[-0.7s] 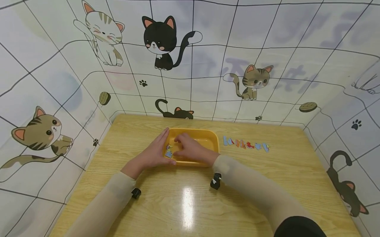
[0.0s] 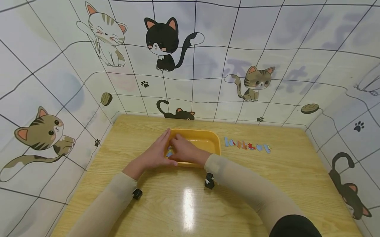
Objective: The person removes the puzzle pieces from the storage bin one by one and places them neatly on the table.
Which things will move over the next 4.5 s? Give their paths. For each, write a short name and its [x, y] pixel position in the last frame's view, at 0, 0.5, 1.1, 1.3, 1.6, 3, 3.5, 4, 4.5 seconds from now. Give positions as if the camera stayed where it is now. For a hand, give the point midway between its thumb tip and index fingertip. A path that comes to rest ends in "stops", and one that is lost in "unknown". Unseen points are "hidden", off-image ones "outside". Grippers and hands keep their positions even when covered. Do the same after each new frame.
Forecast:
blue-dress princess puzzle piece: [170, 152] [171, 153] [171, 153] [172, 151] [176, 148] [207, 141] [223, 141] [241, 142] [255, 143]
right hand: [172, 152] [172, 153] [172, 153] [173, 151] [177, 148] [209, 141] [224, 141] [243, 142] [257, 143]

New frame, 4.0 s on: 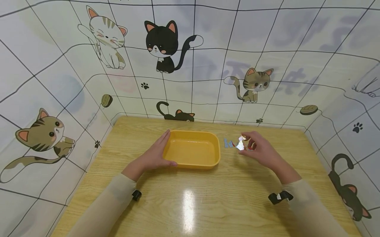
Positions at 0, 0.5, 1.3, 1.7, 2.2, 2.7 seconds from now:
blue-dress princess puzzle piece: [240, 144] [254, 145] [272, 149] [276, 151] stops
right hand: [243, 143] [256, 144] [274, 148] [278, 150] stops

